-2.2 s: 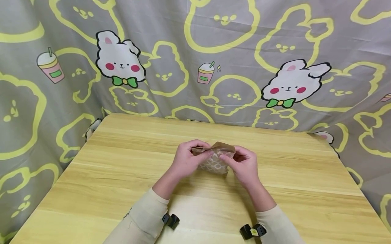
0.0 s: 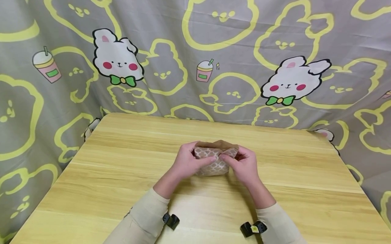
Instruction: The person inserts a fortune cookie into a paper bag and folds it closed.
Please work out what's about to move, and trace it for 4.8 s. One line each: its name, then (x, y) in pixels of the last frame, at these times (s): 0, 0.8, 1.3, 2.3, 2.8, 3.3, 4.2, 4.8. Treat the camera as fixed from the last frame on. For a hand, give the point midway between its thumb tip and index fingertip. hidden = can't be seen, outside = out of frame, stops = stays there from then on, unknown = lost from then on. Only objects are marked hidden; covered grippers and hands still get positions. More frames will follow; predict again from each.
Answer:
brown paper bag with white lattice pattern: (215, 159) (215, 160) (215, 159) (216, 161) (215, 158) (214, 160) (212, 163) (215, 172)
left hand: (215, 154) (213, 154) (215, 155) (215, 157) (212, 148) (207, 146) (205, 145) (214, 153)
right hand: (223, 155) (222, 153) (222, 154) (222, 154) (229, 149) (231, 149) (234, 149) (226, 153)

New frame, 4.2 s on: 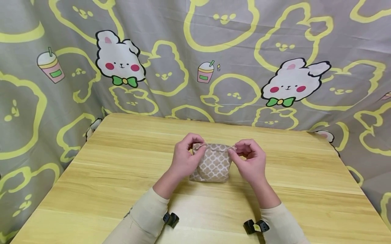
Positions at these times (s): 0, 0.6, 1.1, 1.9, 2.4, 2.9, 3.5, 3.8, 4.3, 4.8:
brown paper bag with white lattice pattern: (213, 163) (216, 172) (216, 176) (211, 170) (209, 164) (208, 167) (211, 169) (211, 170) (218, 161) (219, 154)
left hand: (205, 145) (214, 153) (216, 155) (210, 150) (206, 147) (212, 150) (204, 152) (201, 153) (192, 144) (201, 152)
right hand: (235, 150) (227, 153) (226, 155) (235, 154) (229, 149) (221, 156) (224, 154) (225, 153) (234, 146) (241, 151)

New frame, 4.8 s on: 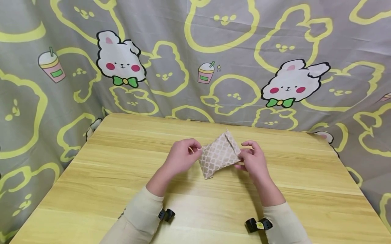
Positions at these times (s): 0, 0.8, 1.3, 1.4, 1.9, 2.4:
brown paper bag with white lattice pattern: (219, 155) (214, 160) (214, 160) (214, 159) (212, 169) (210, 170)
left hand: (201, 152) (203, 160) (201, 157) (202, 156) (201, 155) (201, 159)
right hand: (241, 151) (230, 163) (231, 163) (230, 162) (233, 155) (229, 157)

